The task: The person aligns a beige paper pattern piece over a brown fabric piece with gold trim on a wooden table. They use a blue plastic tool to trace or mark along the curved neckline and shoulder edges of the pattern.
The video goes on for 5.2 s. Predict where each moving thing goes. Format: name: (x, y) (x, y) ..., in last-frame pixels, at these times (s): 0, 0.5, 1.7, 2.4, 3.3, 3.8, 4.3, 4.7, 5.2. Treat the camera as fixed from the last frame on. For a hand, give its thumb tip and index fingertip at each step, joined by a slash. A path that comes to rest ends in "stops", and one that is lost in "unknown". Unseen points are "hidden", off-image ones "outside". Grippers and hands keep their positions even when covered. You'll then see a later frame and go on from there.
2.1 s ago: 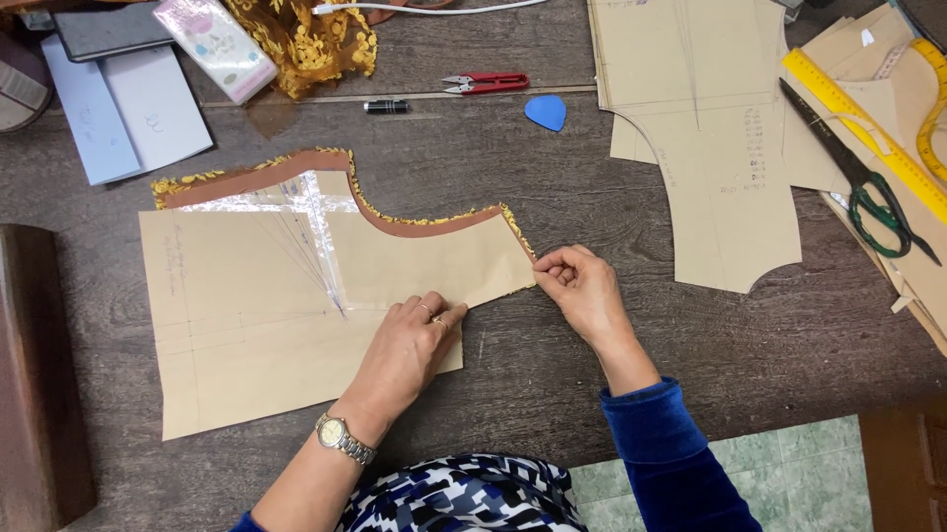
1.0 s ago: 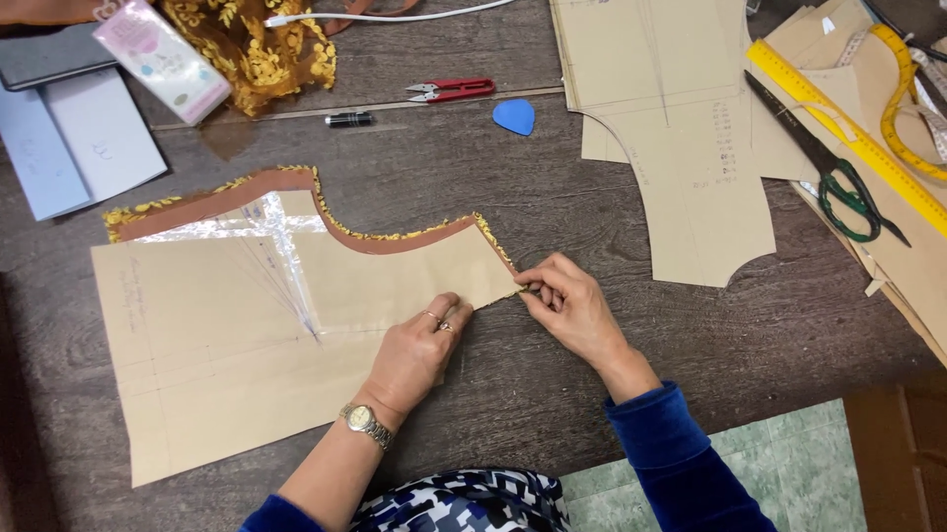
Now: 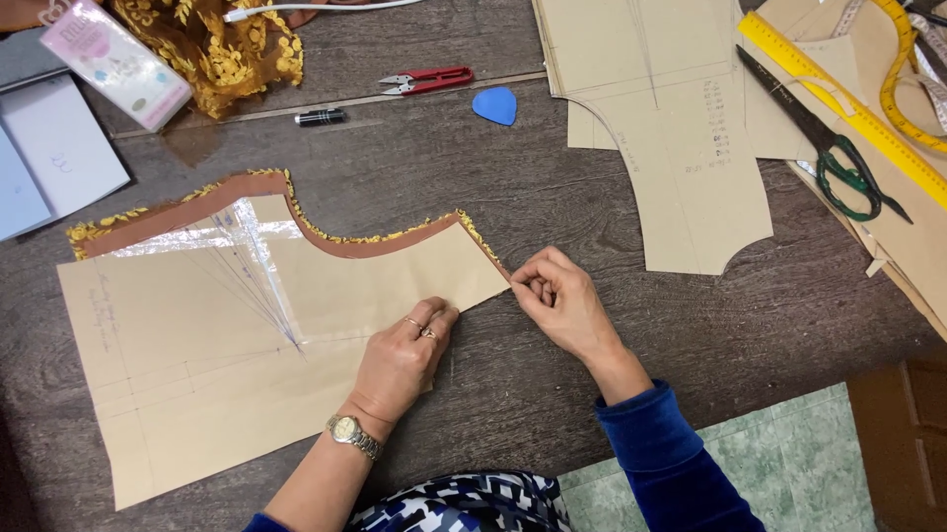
beige paper pattern with taped dart: (263, 328) (264, 327) (277, 325) (276, 327) (272, 331) (275, 327) (284, 321) (287, 318) (260, 331)
left hand: (443, 328)/(454, 316) (444, 327)/(452, 316) (439, 330)/(441, 329) (91, 473)/(92, 458) (157, 476)/(158, 470) (111, 499)/(87, 450) (127, 443)/(114, 429) (142, 435)/(125, 426) (283, 371)/(279, 337)
right hand: (518, 286)/(514, 279) (511, 286)/(512, 284) (423, 298)/(408, 258) (408, 320)/(408, 253) stops

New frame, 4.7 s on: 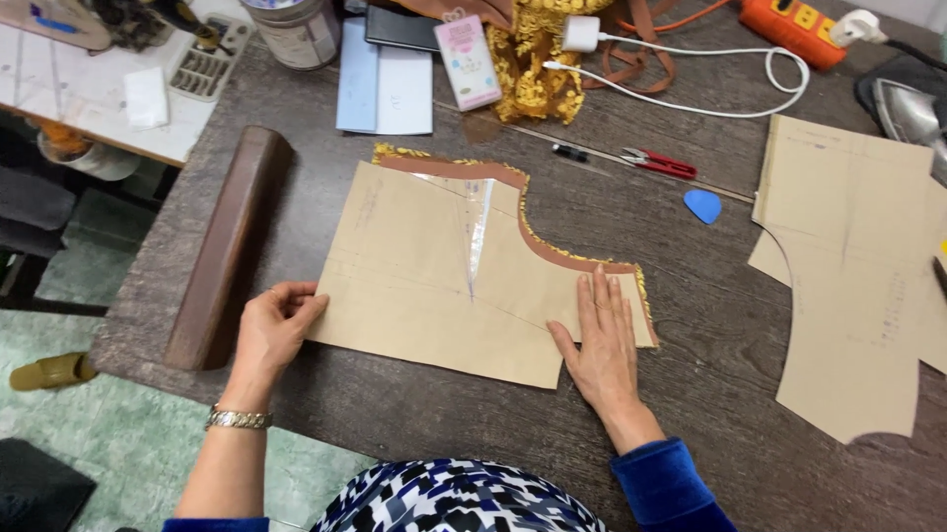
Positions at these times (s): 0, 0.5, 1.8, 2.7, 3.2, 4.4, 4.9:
beige paper pattern with taped dart: (456, 278) (457, 273) (466, 274) (474, 272) (468, 273) stops
left hand: (326, 302)/(314, 290) (455, 311)/(465, 285) (553, 317)/(575, 301) (581, 331)/(595, 315) (559, 346)/(607, 332) (578, 348)/(622, 346) (579, 346)/(624, 346)
right hand: (550, 326)/(581, 280) (548, 326)/(581, 280) (553, 335)/(586, 280) (654, 369)/(652, 348) (666, 368)/(660, 353) (654, 358)/(661, 352) (650, 358)/(656, 355)

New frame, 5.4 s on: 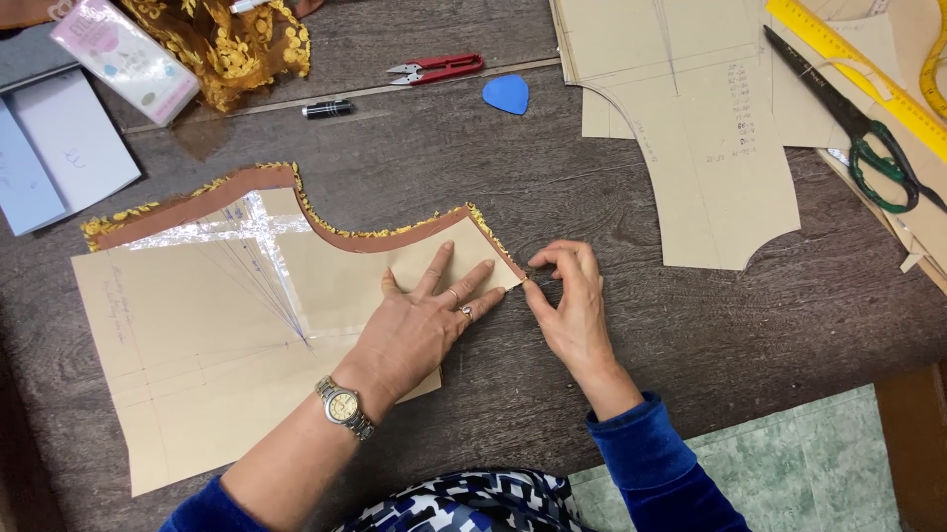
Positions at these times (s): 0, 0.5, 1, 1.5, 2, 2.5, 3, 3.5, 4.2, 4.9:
blue triangular tailor's chalk: (506, 93) (506, 93) (506, 93) (506, 93) (506, 93) (506, 94) (511, 116) (518, 246) (523, 266) (515, 260)
left hand: (448, 326)/(495, 295) (450, 325)/(497, 295) (451, 325)/(498, 295) (445, 308)/(481, 270) (444, 302)/(484, 271) (442, 309)/(495, 276) (440, 308)/(486, 286) (444, 307)/(494, 286) (450, 311)/(502, 291) (450, 309)/(503, 289)
right hand: (529, 285)/(531, 267) (534, 283)/(526, 276) (519, 278)/(523, 281) (516, 280)/(523, 282) (525, 261)/(531, 256) (507, 111)/(533, 78) (510, 118)/(533, 102) (526, 252)/(535, 244) (535, 274)/(539, 262) (531, 266)/(531, 259)

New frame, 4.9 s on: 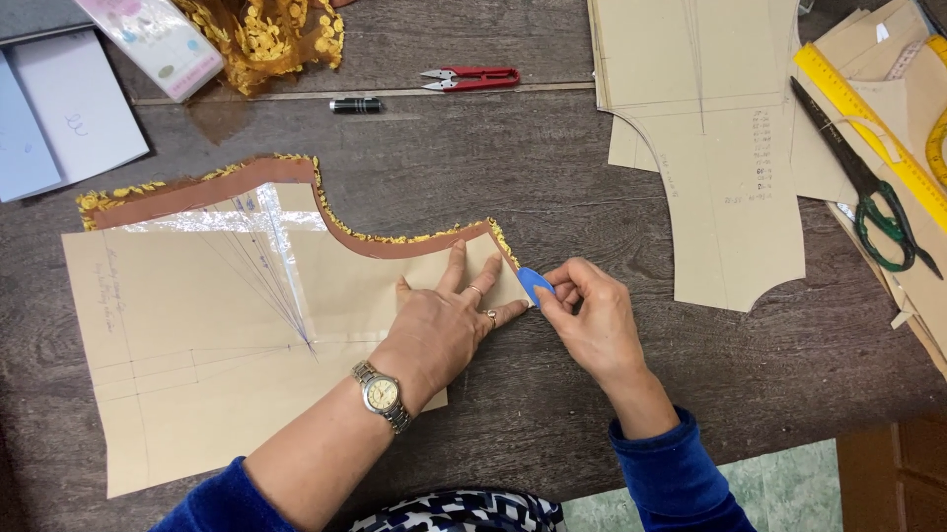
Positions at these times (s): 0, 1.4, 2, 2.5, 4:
blue triangular tailor's chalk: (536, 285) (529, 276) (523, 263) (519, 261) (511, 253)
right hand: (546, 291)/(547, 283) (537, 281)/(542, 274) (529, 267)/(536, 257) (525, 266)/(531, 256) (519, 258)/(525, 250)

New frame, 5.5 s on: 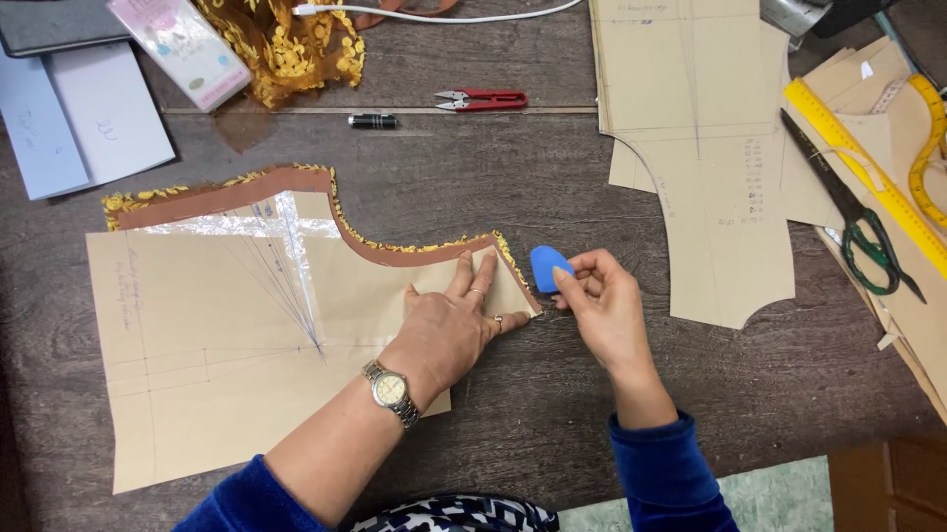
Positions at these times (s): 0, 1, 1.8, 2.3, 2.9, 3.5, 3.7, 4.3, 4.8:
blue triangular tailor's chalk: (550, 269) (519, 259) stops
left hand: (468, 330)/(519, 324) (474, 332)/(509, 320) (383, 442)/(383, 422) (374, 434)/(378, 419) (367, 427)/(376, 406) (405, 429)/(418, 408) (412, 426)/(422, 405) (418, 424)/(422, 406) (420, 420)/(421, 405)
right hand: (560, 276)/(565, 272) (524, 265)/(522, 259) stops

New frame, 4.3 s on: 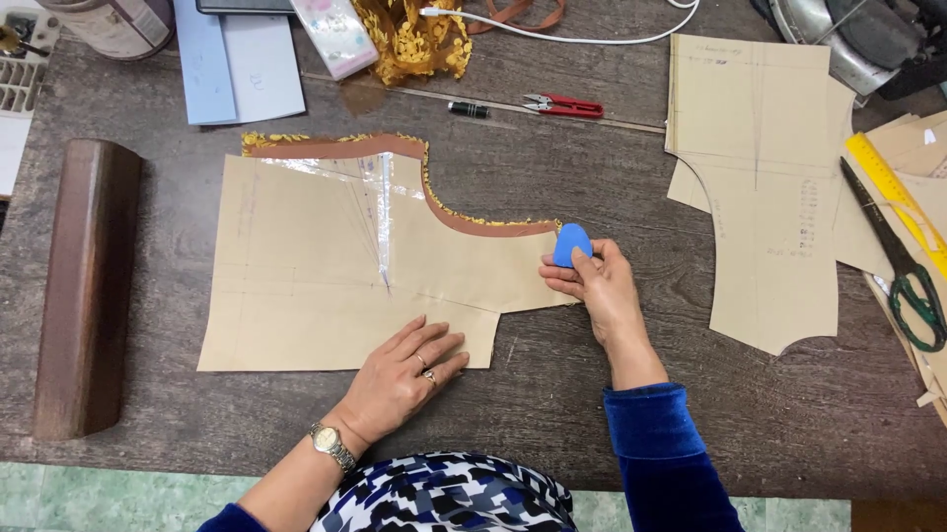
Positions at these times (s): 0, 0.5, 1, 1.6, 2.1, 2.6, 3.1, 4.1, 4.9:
blue triangular tailor's chalk: (571, 245) (572, 245) (571, 245) (573, 242) (573, 242) (572, 241) (570, 242) (602, 242) (577, 245)
right hand: (577, 251)/(575, 248) (577, 251)/(575, 248) (577, 250)/(575, 248) (576, 249)/(577, 246) (577, 249)/(577, 246) (576, 250)/(577, 246) (575, 250)/(575, 246) (606, 248)/(605, 246) (581, 252)/(581, 250)

